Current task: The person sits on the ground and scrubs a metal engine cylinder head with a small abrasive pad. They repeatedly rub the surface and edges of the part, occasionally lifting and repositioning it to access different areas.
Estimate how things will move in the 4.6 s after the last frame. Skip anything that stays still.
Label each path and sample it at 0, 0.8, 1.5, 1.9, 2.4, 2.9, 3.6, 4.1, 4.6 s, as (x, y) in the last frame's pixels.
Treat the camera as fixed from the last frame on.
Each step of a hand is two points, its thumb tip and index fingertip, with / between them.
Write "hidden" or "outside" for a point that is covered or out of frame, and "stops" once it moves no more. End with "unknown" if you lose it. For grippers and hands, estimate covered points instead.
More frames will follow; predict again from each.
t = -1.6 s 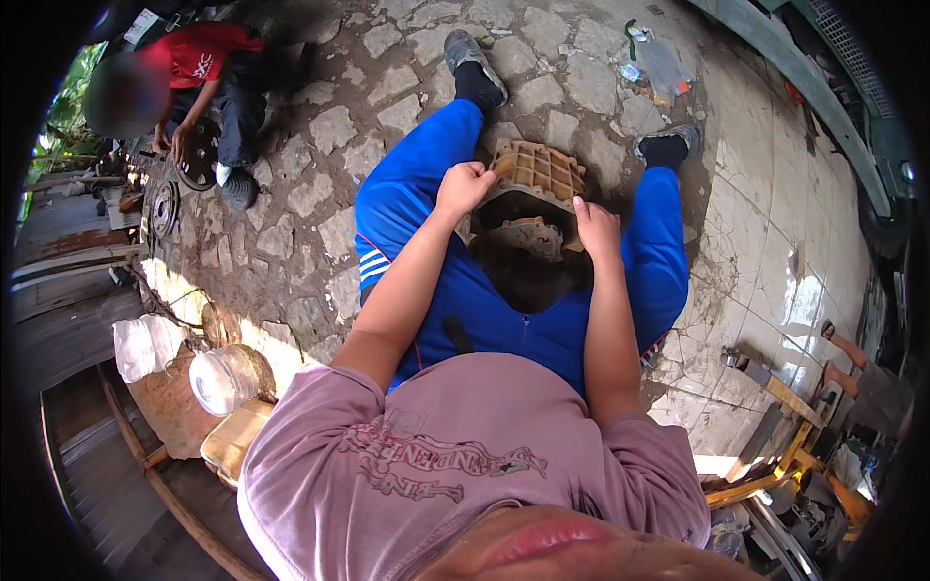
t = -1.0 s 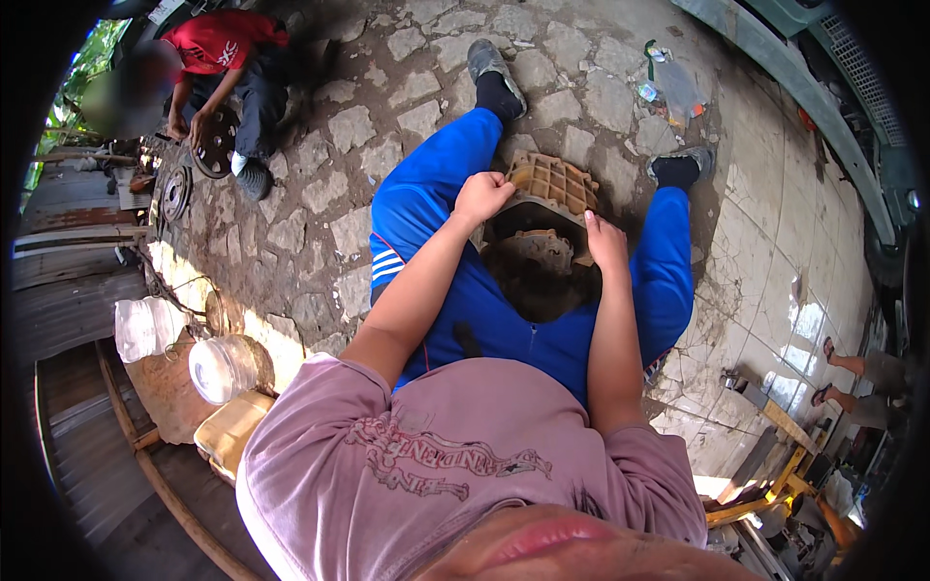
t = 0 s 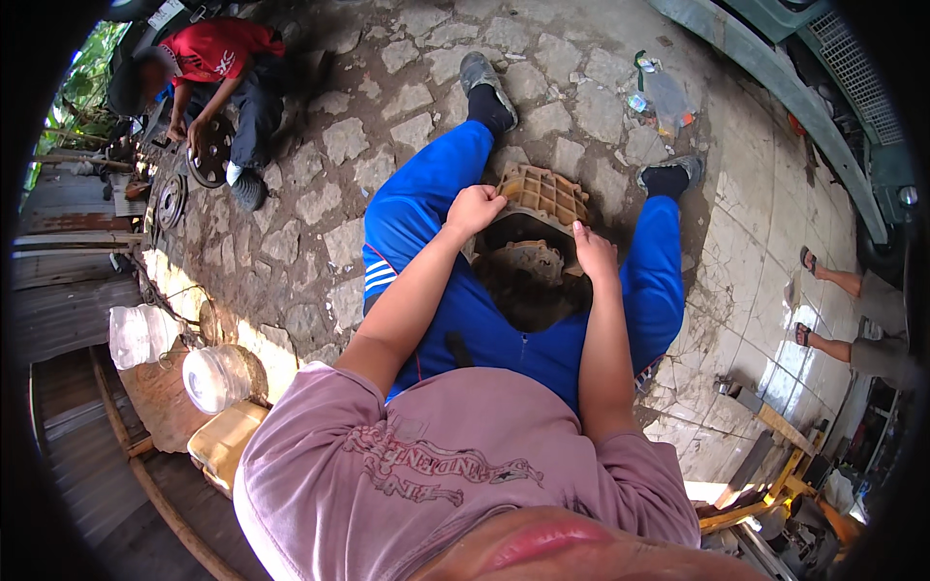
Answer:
left hand: (503, 199)/(490, 210) (498, 204)/(486, 211) (508, 191)/(495, 190) (508, 188)/(488, 214) (488, 207)/(481, 212) (501, 186)/(502, 187) (501, 187)/(503, 196) stops

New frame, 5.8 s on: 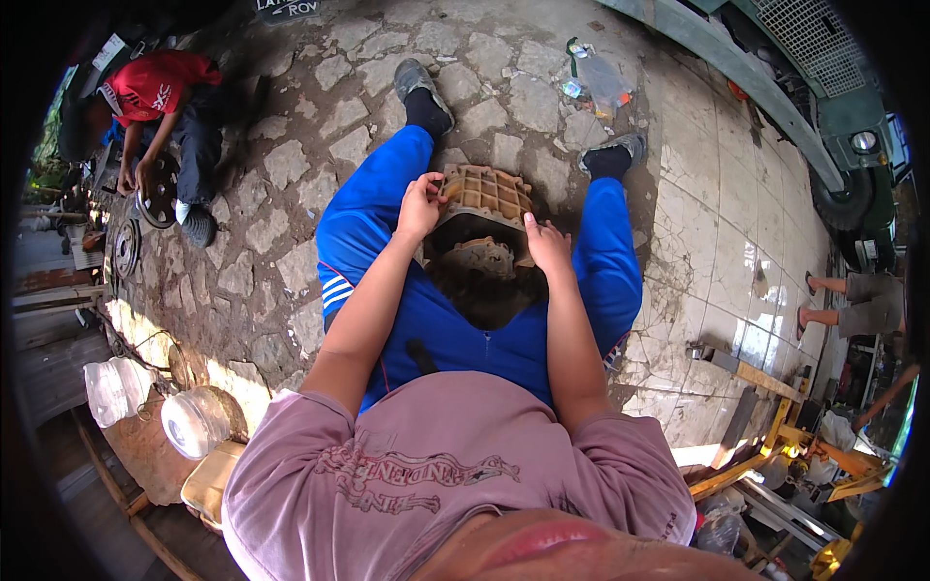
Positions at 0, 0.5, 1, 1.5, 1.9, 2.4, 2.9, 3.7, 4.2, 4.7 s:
brown sandpaper piece: (526, 260) (525, 261) (525, 260) (527, 259) (529, 259) (525, 259) (525, 259) (528, 254) (542, 249) (528, 260)
left hand: (433, 203)/(441, 177) (433, 205)/(442, 180) (441, 207)/(443, 187) (451, 205)/(441, 187) (446, 189)/(441, 187) (442, 178)/(449, 189) (440, 184)/(450, 189) (444, 176)/(448, 193) stops
right hand: (529, 214)/(534, 222) (529, 214)/(534, 224) (530, 213)/(533, 220) (529, 212)/(534, 223) (531, 212)/(533, 219) (528, 214)/(531, 219) (521, 230)/(536, 225) (534, 226)/(535, 239) (548, 217)/(540, 237) (531, 236)/(532, 228)

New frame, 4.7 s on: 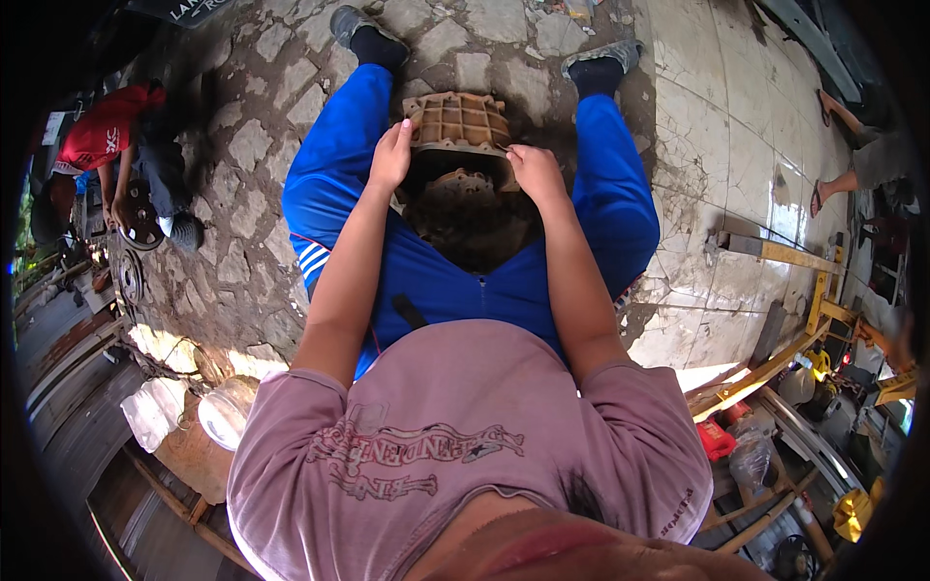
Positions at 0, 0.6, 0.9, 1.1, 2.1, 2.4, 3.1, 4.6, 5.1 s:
left hand: (404, 121)/(413, 127) (406, 117)/(417, 125) (418, 120)/(420, 127) (422, 123)/(420, 126) (418, 142)/(415, 127) (416, 133)/(408, 126) (407, 127)/(400, 128) (419, 136)/(413, 129) (421, 132)/(416, 128)
right hand: (510, 158)/(510, 149) (510, 159)/(509, 146) (485, 163)/(481, 148) (485, 162)/(480, 145) (474, 160)/(478, 142) (475, 161)/(477, 142) (467, 152)/(473, 134) (490, 152)/(494, 139) (501, 145)/(503, 134)

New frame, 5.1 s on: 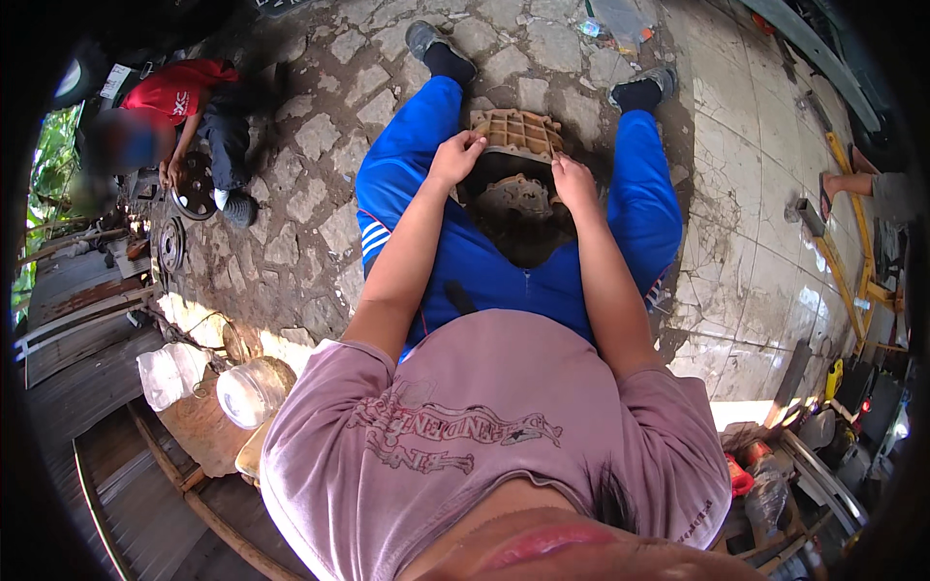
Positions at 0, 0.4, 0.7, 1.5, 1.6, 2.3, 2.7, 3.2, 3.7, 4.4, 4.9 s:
ribbed metal engine housing: (514, 171) (512, 174) (513, 170) (512, 175) (507, 172) (499, 175) (497, 177) (510, 178) (501, 167) (495, 152) (490, 145)
brown sandpaper piece: hidden hidden hidden hidden hidden hidden hidden (559, 198) (555, 163) (552, 142) (549, 142)
left hand: (485, 139)/(479, 137) (476, 150)/(467, 136) (483, 148)/(469, 130) (455, 188)/(439, 162) (454, 225)/(448, 216) (454, 233)/(445, 225) (451, 234)/(444, 223) (454, 176)/(446, 182) (450, 132)/(448, 148) (456, 195)/(441, 185) (433, 171)/(415, 167)
right hand: (555, 160)/(556, 152) (552, 162)/(553, 153) (551, 159)/(554, 149) (554, 160)/(555, 158) (553, 158)/(552, 157) (544, 158)/(543, 160) (543, 158)/(544, 163) (558, 187)/(567, 189) (560, 136)/(569, 147) (558, 116)/(565, 127) (556, 118)/(561, 127)

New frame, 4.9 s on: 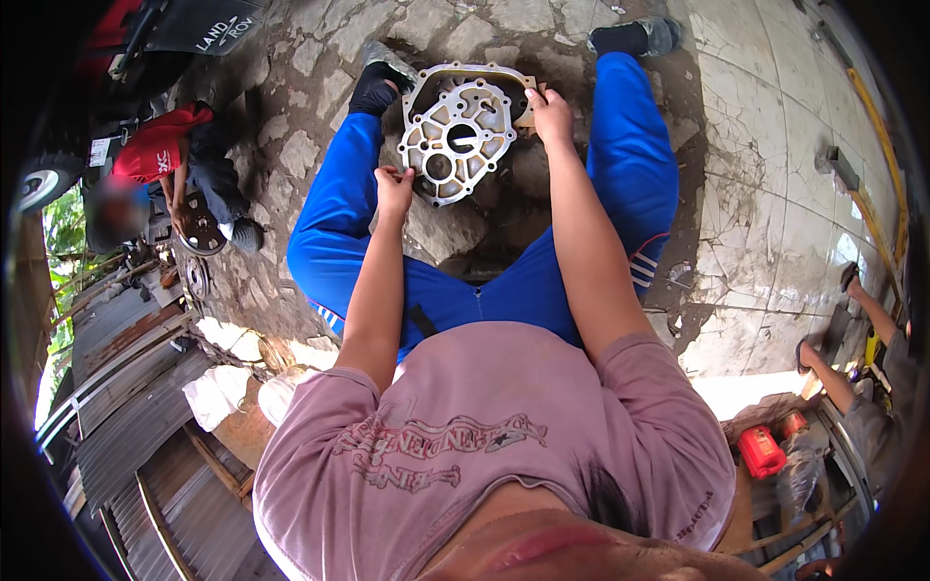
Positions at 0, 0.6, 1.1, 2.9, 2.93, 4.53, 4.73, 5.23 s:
ribbed metal engine housing: (462, 132) (459, 128) (457, 127) (461, 113) (457, 109) (428, 124) (434, 119) (438, 120)
brown sandpaper piece: (525, 118) (525, 117) (522, 121) (518, 121) (516, 115) (467, 42) (466, 88) (529, 89)
left hand: (411, 170)/(392, 169) (423, 186)/(417, 186) (413, 162)/(403, 163) (401, 129)/(366, 97) (397, 131)/(363, 95) (398, 137)/(397, 107) (393, 132)/(394, 100) (403, 152)/(405, 115)
right hand: (526, 89)/(536, 97) (527, 88)/(533, 94) (529, 89)/(535, 96) (530, 97)/(531, 100) (531, 93)/(533, 95) (470, 39)/(496, 35) (451, 77)/(490, 73) (512, 82)/(542, 80)

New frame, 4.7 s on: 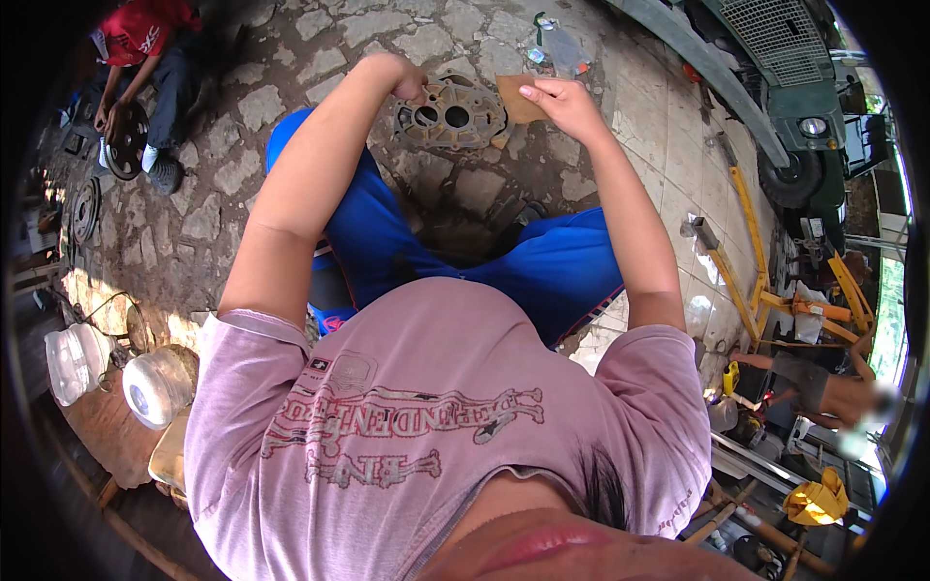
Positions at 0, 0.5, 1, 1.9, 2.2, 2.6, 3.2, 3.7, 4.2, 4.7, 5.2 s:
brown sandpaper piece: (520, 99) (542, 118) (527, 88) (490, 106) (487, 106) (486, 106) (489, 103) (489, 105) (485, 107) stops
left hand: (423, 107)/(423, 87) (421, 126)/(425, 102) (420, 127)/(418, 106) (430, 142)/(423, 129) (431, 146)/(423, 134) (429, 147)/(425, 132) (426, 146)/(419, 131) (427, 149)/(424, 134) (426, 156)/(423, 141) (427, 166)/(422, 150) (430, 164)/(422, 149)
right hand: (524, 88)/(535, 98) (540, 109)/(548, 117) (522, 77)/(525, 80) (493, 113)/(493, 110) (491, 110)/(489, 108) (490, 110)/(493, 115) (494, 108)/(492, 112) (495, 110)/(494, 111) (485, 113)/(489, 110) (479, 120)/(490, 108) (474, 121)/(488, 106)

